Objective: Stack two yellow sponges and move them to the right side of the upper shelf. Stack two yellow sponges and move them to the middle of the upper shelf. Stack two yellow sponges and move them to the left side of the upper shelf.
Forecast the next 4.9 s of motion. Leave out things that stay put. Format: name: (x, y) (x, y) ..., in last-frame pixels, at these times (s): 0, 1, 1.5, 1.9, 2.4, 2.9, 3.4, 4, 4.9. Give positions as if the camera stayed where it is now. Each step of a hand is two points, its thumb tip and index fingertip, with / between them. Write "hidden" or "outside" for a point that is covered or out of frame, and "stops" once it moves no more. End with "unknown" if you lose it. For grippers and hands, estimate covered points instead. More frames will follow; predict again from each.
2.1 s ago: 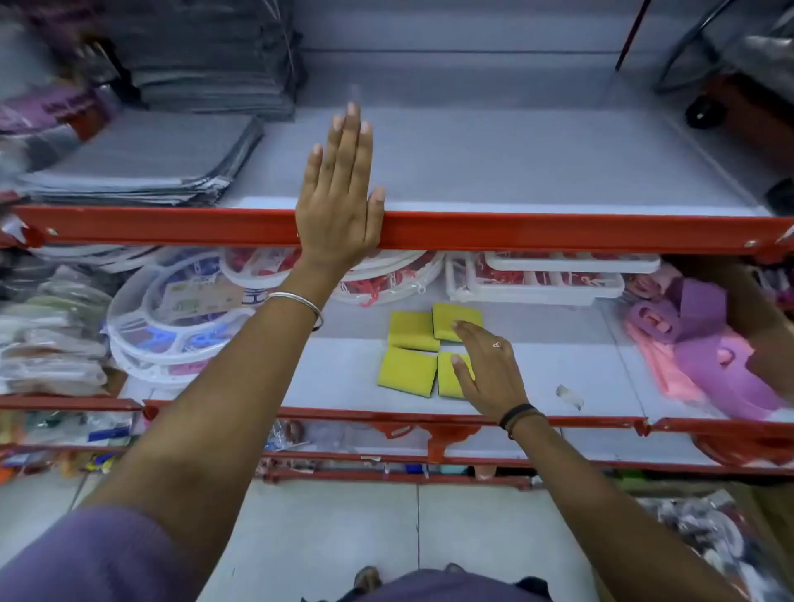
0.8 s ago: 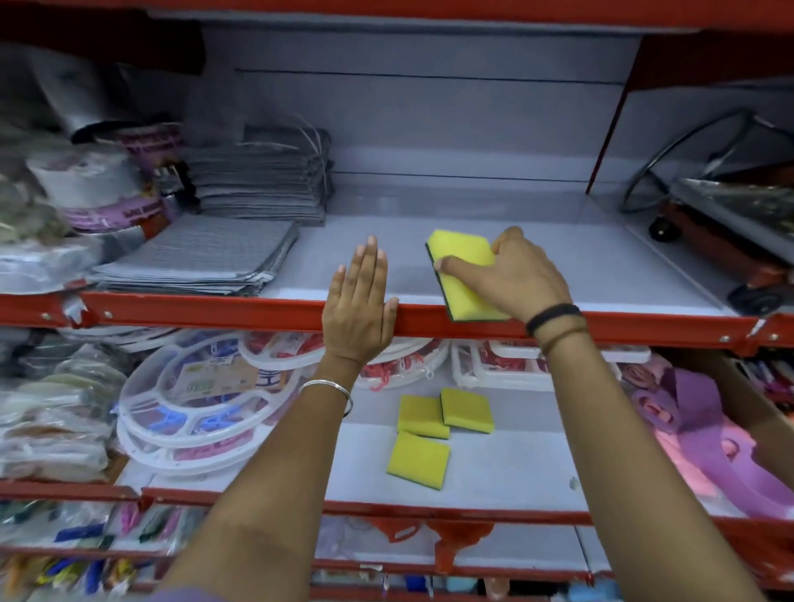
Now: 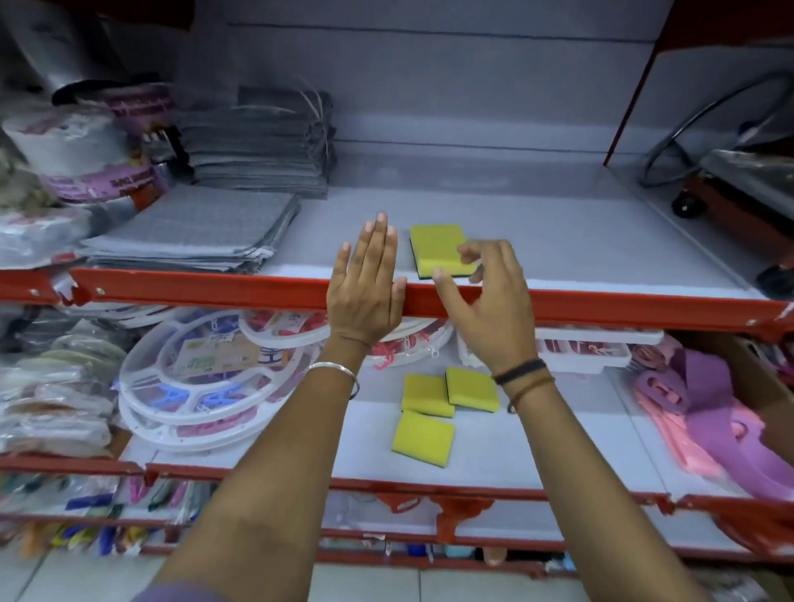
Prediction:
yellow sponge: (423, 438) (430, 415) (504, 273) (499, 249) (507, 253) stops
yellow sponge: (471, 389) (471, 389) (471, 389) (471, 389) (470, 388) (460, 390) (489, 406) (589, 241) (571, 257)
right hand: (439, 266)/(461, 253) (420, 438)/(455, 400) (485, 286)/(533, 255) (477, 247)/(531, 230) (473, 387)/(479, 375) (462, 417)/(464, 371) (468, 398)/(491, 374) (568, 217)/(618, 208) (468, 366)/(471, 362)

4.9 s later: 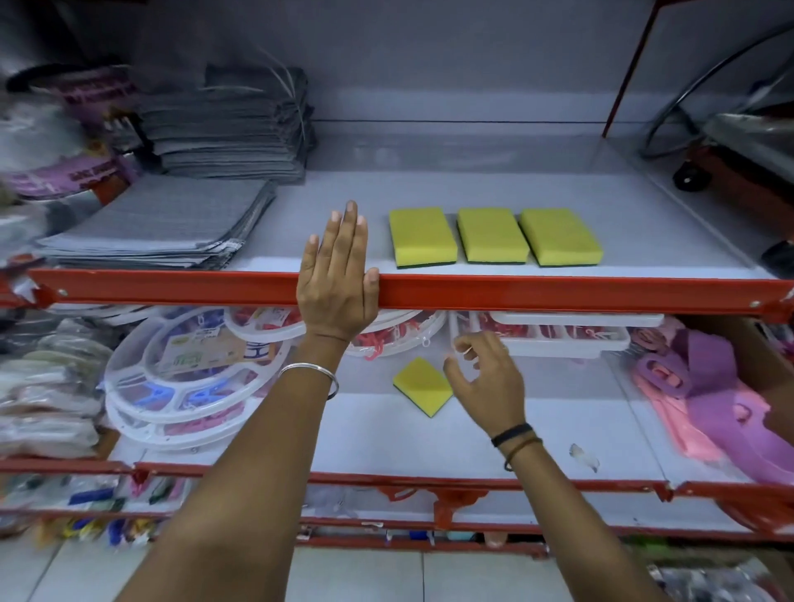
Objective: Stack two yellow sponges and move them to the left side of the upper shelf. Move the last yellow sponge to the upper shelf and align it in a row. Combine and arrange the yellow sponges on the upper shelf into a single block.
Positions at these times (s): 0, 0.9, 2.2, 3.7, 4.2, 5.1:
yellow sponge: (422, 236) (422, 236) (422, 236) (397, 250) (380, 243) (380, 243)
yellow sponge: (491, 235) (491, 235) (491, 235) (442, 253) (465, 260) (465, 260)
yellow sponge: (560, 236) (560, 236) (560, 236) (560, 236) (560, 236) (529, 253)
yellow sponge: (423, 386) (435, 368) (634, 230) (652, 242) (627, 245) (586, 251)
left hand: (369, 258)/(355, 212) (369, 260)/(355, 213) (368, 258)/(355, 218) (399, 261)/(395, 234) (521, 206)/(510, 190) (524, 265)/(519, 234)
right hand: (450, 357)/(455, 352) (428, 390)/(459, 362) (609, 227)/(676, 222) (443, 260)/(446, 238) (593, 213)/(592, 201) (592, 259)/(578, 244)

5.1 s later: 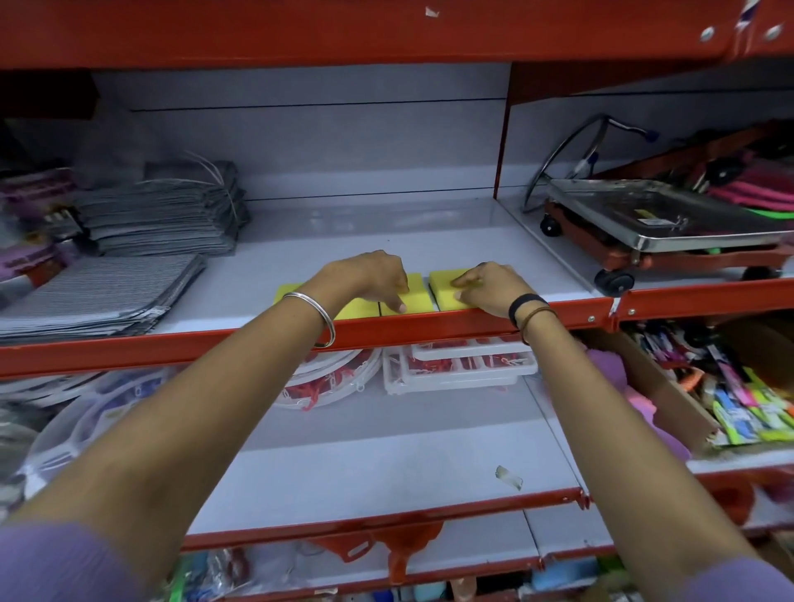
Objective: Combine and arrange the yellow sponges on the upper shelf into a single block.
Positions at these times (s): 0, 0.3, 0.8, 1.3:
yellow sponge: (413, 295) (413, 296) (395, 294) (395, 294)
left hand: (406, 305)/(405, 281) (393, 301)/(399, 293) (304, 308)/(326, 291) (306, 322)/(328, 304)
right hand: (461, 295)/(453, 284) (446, 298)/(443, 287) (419, 301)/(417, 290) (412, 309)/(423, 311)

